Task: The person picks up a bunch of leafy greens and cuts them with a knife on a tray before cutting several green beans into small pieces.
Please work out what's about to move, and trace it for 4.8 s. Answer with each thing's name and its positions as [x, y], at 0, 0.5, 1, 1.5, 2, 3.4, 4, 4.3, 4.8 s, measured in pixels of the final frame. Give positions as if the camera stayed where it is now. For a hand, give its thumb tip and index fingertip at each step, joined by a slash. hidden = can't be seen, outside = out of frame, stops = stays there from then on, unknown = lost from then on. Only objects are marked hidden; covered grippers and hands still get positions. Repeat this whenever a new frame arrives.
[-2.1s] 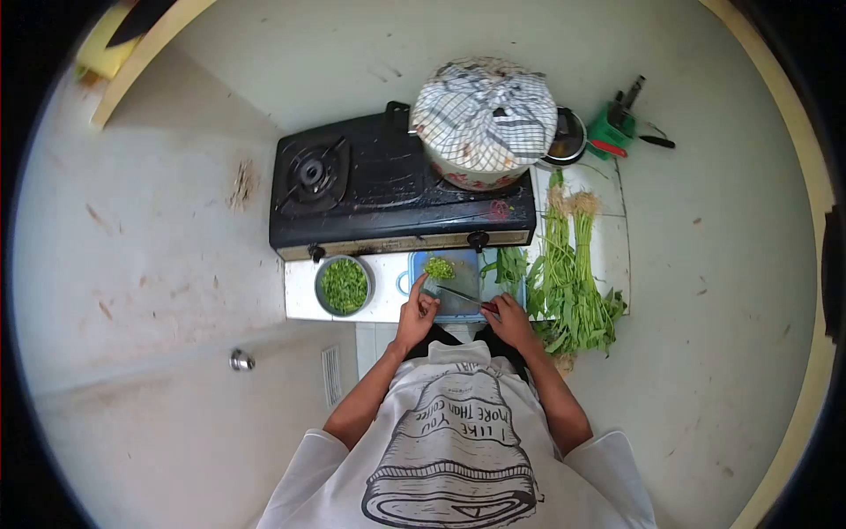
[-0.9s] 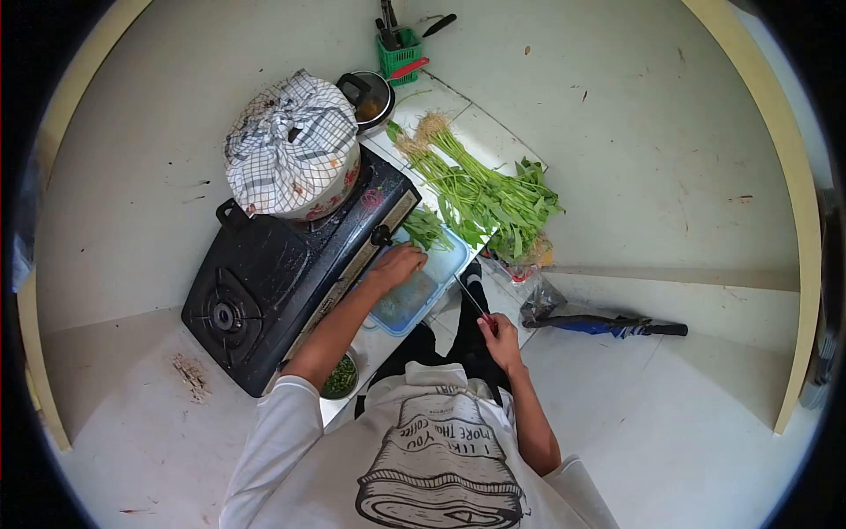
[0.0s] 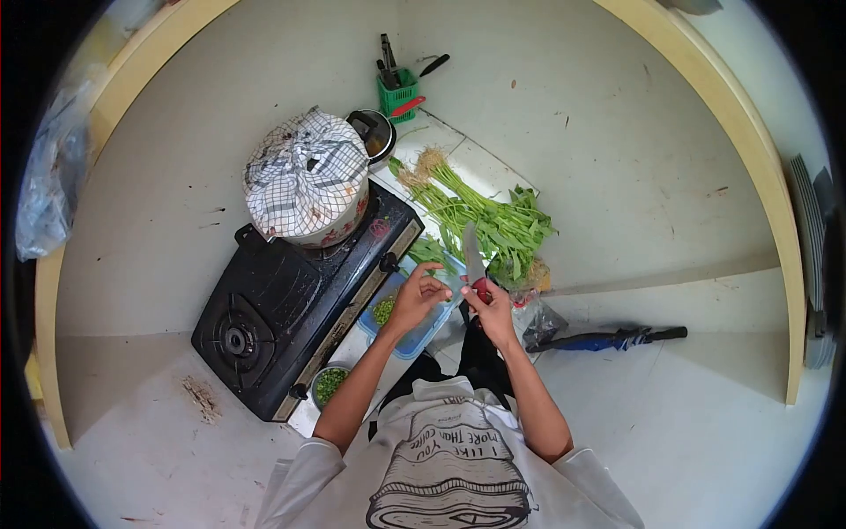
red-handled kitchen knife: [475, 263] [446, 258] [434, 251] [415, 283] [389, 300] [385, 302] [428, 320] [417, 329] [415, 327]
small bunch of green leaves: [443, 282] [442, 285] [446, 280] [440, 310] [419, 321] [404, 334] [391, 333] stops
left hand: [449, 294]/[442, 268] [453, 295]/[438, 266] [457, 287]/[433, 267] [451, 306]/[418, 298] [426, 315]/[387, 304] [406, 337]/[405, 333] [394, 341]/[391, 338] stops
right hand: [463, 289]/[467, 294] [450, 290]/[446, 280] [454, 282]/[449, 278] [445, 308]/[443, 299] [422, 316]/[418, 319] [406, 326]/[407, 324] [441, 325]/[448, 318] [438, 333]/[446, 323] [431, 333]/[440, 323]

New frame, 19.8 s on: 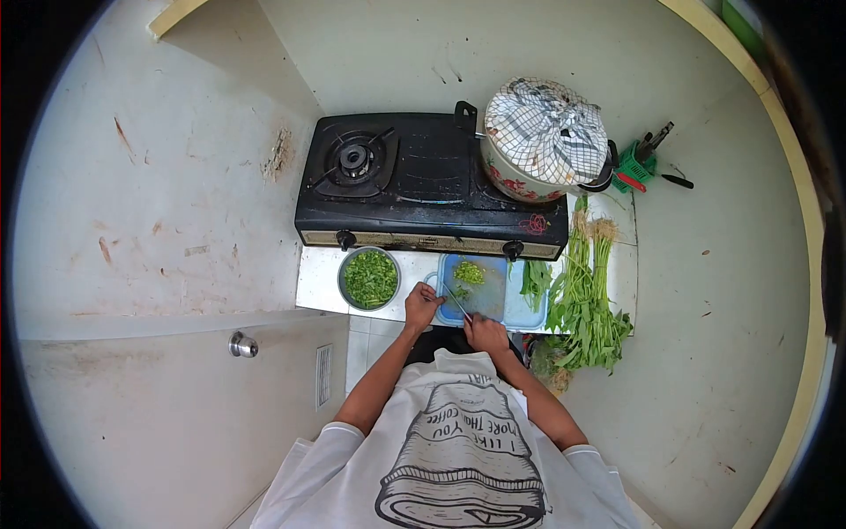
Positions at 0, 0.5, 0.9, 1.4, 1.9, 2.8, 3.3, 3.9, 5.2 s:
red-handled kitchen knife: [459, 304] [459, 304] [467, 294] [473, 304] [469, 304] [476, 301] [477, 305] [489, 302] [557, 343]
small bunch of green leaves: [456, 295] [459, 292] [459, 292] [461, 295] [462, 289] [465, 280] hidden hidden hidden
left hand: [444, 299]/[433, 294] [438, 297]/[432, 291] [447, 305]/[452, 284] [451, 305]/[462, 278] [432, 309]/[436, 282] [452, 304]/[459, 279] [445, 310]/[449, 286] [459, 308]/[460, 280] [535, 296]/[543, 291]
right hand: [464, 321]/[476, 323] [466, 320]/[478, 320] [473, 314]/[485, 314] [481, 319]/[489, 317] [481, 317]/[490, 315] [489, 321]/[495, 314] [489, 323]/[495, 317] [496, 322]/[502, 321] [549, 357]/[547, 364]

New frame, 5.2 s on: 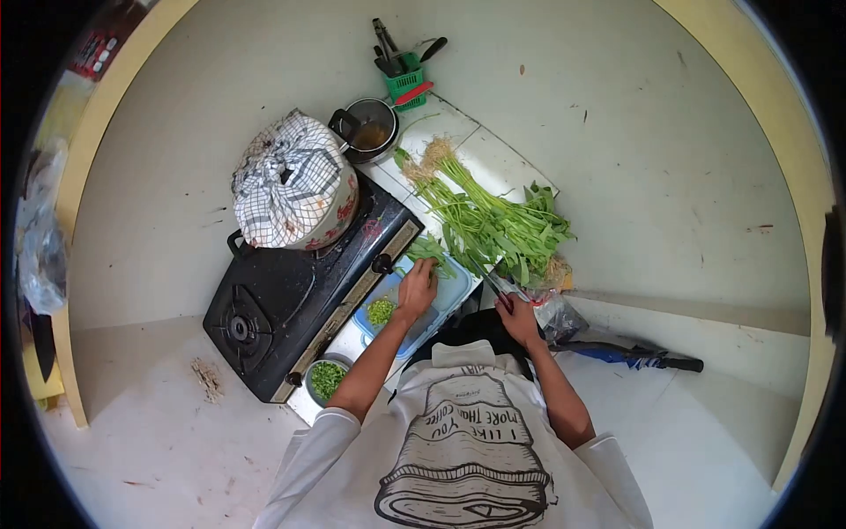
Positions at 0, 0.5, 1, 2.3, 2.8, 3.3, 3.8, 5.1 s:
red-handled kitchen knife: [493, 283] [490, 287] [491, 281] [457, 250] [393, 247] [382, 256] [392, 272] [411, 327]
small bunch of green leaves: [431, 255] [425, 253] [428, 262] [425, 262] [396, 284] [395, 312] [381, 328] [382, 336]
left hand: [434, 274]/[436, 263] [425, 271]/[428, 264] [431, 271]/[430, 265] [417, 269]/[416, 267] [398, 288]/[402, 286] [385, 303]/[392, 299] [384, 330]/[386, 327] [392, 347]/[387, 342]
right hand: [497, 302]/[505, 304] [493, 302]/[501, 304] [492, 299]/[500, 303] [458, 272]/[465, 275] [401, 280]/[402, 277] [390, 291]/[389, 286] [401, 295]/[403, 295] [429, 332]/[437, 324]

